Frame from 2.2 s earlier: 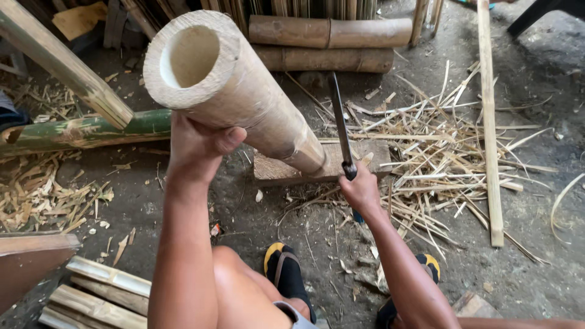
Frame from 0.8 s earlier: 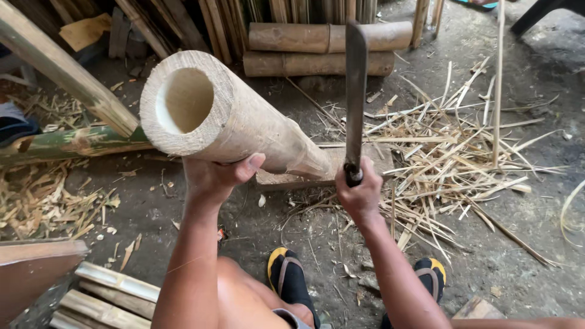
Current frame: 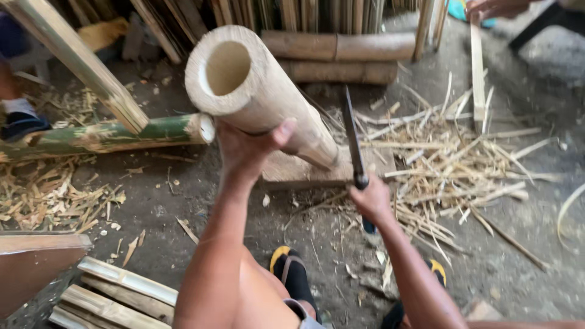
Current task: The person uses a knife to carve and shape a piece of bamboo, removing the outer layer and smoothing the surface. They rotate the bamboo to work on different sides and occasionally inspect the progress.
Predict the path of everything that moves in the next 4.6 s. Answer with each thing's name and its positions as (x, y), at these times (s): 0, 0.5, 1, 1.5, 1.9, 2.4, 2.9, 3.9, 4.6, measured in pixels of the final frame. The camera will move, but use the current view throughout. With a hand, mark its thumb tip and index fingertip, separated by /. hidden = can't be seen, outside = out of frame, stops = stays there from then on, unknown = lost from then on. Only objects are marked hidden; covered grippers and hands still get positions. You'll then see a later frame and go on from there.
thick pale bamboo tube: (267, 102) (269, 121) (268, 120) (275, 120) (266, 116) (276, 120) (264, 121) (243, 112) (262, 128)
machete with blue handle: (356, 155) (348, 184) (350, 189) (350, 164) (368, 142) (349, 176) (365, 139) (347, 187) (357, 163)
left hand: (288, 123)/(240, 75) (285, 152)/(261, 103) (279, 139)/(249, 90) (305, 140)/(264, 96) (294, 145)/(257, 103) (301, 142)/(258, 99) (281, 158)/(262, 108) (267, 125)/(228, 86) (273, 165)/(265, 112)
right hand: (353, 193)/(359, 193) (347, 204)/(350, 203) (344, 208)/(350, 208) (346, 188)/(349, 185) (351, 187)/(355, 189) (343, 207)/(349, 205) (352, 185)/(356, 187) (352, 206)/(354, 204) (356, 196)/(360, 194)

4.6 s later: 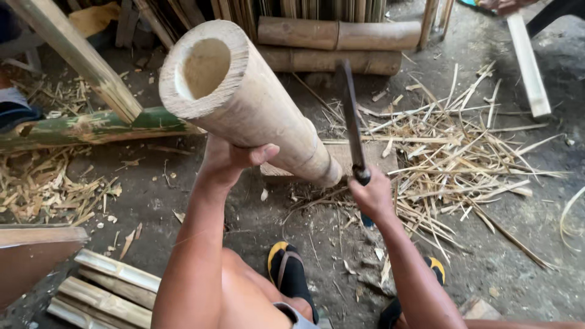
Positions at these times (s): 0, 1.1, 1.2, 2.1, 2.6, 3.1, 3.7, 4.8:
thick pale bamboo tube: (258, 110) (269, 115) (262, 107) (308, 174) (322, 178) (334, 166) (328, 130) (303, 89)
machete with blue handle: (356, 146) (348, 170) (352, 175) (375, 191) (362, 197) (365, 185) (374, 194) (347, 195)
left hand: (271, 149)/(261, 93) (281, 155)/(269, 98) (273, 147)/(264, 88) (320, 155)/(311, 160) (300, 218)/(309, 214) (337, 223)/(296, 190) (348, 135)/(279, 98) (333, 102)/(272, 46)
right hand: (356, 180)/(360, 178) (348, 196)/(354, 193) (351, 197)/(355, 196) (356, 204)/(358, 206) (340, 196)/(337, 202) (351, 164)/(333, 168) (351, 178)/(350, 181) (299, 195)/(292, 181)

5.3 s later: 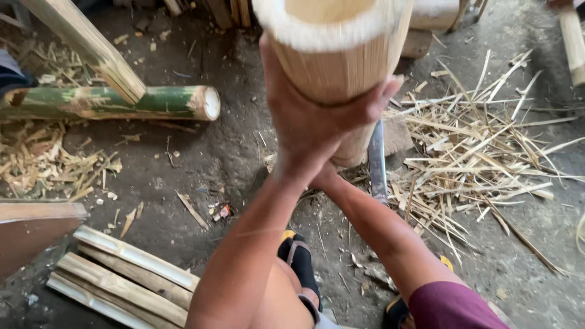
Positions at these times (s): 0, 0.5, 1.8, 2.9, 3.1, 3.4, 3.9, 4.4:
thick pale bamboo tube: (340, 69) (346, 65) (295, 50) (318, 129) (344, 134) (358, 121) (331, 162) (312, 233)
machete with blue handle: (378, 181) (385, 180) (427, 183) (427, 183) (416, 171) (416, 175) (396, 177) (381, 259)
rectangular wooden block: (342, 149) (361, 151) (348, 146) (334, 184) stops
left hand: (395, 89)/(307, 18) (375, 72)/(295, 22) (340, 74)/(230, 24) (350, 167)/(255, 84) (387, 176)/(297, 85) (395, 164)/(310, 80) (350, 204)/(272, 101) (339, 272)/(267, 172)
right hand: (294, 164)/(290, 150) (362, 203)/(378, 191) (342, 161)/(336, 125) (369, 167)/(371, 158) (411, 173)/(412, 171) (393, 192)/(407, 191) (380, 198)/(384, 193) (366, 250)/(381, 237)

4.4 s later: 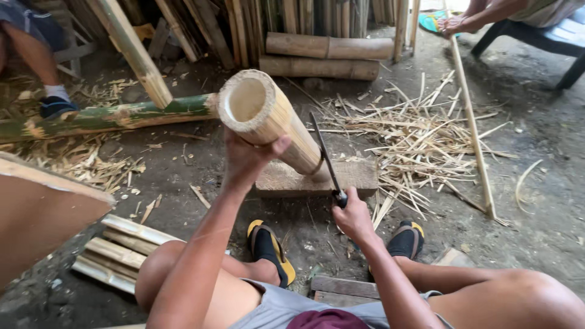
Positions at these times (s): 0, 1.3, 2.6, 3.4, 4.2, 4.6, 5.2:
thick pale bamboo tube: (272, 126) (255, 160) (263, 139) (261, 165) (258, 164) (253, 153) (253, 152)
machete with blue handle: (331, 172) (314, 177) (334, 204) (306, 171) (338, 184) (320, 166) (331, 180)
left hand: (289, 141)/(244, 96) (263, 175)/(235, 147) (273, 139)/(234, 104) (249, 176)/(207, 140) (244, 172)/(202, 134) (245, 161)/(199, 130) (239, 149)/(196, 122)
right hand: (336, 201)/(346, 191) (316, 205)/(319, 201) (340, 226)/(343, 218) (316, 211)/(319, 205) (336, 199)/(342, 194) (317, 197)/(324, 192) (337, 203)/(339, 198)

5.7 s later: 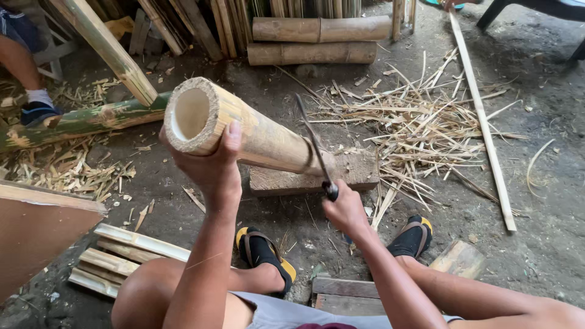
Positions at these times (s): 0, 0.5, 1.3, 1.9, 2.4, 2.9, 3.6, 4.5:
thick pale bamboo tube: (247, 135) (257, 127) (250, 139) (265, 154) (263, 153) (265, 151) (252, 153) (249, 150)
machete with blue handle: (322, 163) (334, 175) (344, 186) (314, 161) (311, 156) (311, 155) (329, 172) (336, 174)
left hand: (233, 124)/(180, 105) (248, 110)/(194, 87) (237, 140)/(192, 105) (248, 179)/(229, 133) (253, 179)/(230, 137) (258, 174)/(232, 134) (243, 175)/(216, 136) (242, 162)/(211, 129)
right hand: (329, 200)/(333, 197) (344, 198)/(349, 190) (345, 204)/(350, 199) (326, 201)/(332, 193) (331, 203)/(335, 197) (327, 207)/(331, 199) (331, 199)/(338, 193) (336, 202)/(341, 198)

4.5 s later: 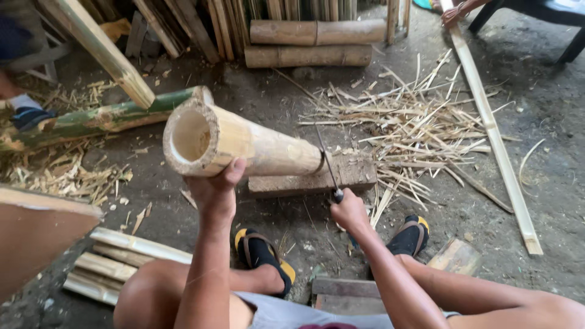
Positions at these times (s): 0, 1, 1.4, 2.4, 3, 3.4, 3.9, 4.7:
thick pale bamboo tube: (247, 149) (260, 135) (238, 147) (232, 144) (242, 150) (233, 131) (236, 140) (244, 162)
machete with blue handle: (331, 175) (337, 191) (311, 164) (309, 168) (313, 182) (309, 164) (307, 173) (304, 187)
left hand: (241, 161)/(210, 129) (270, 156)/(228, 114) (246, 174)/(222, 131) (240, 164)/(200, 127) (257, 165)/(220, 138) (250, 140)/(186, 120) (254, 147)/(191, 131) (253, 173)/(199, 163)
right hand: (332, 202)/(336, 199) (336, 214)/(341, 207) (313, 198)/(315, 194) (307, 193)/(313, 182) (319, 218)/(325, 212) (311, 201)/(315, 196) (314, 201)/(319, 195) (317, 215)/(322, 203)

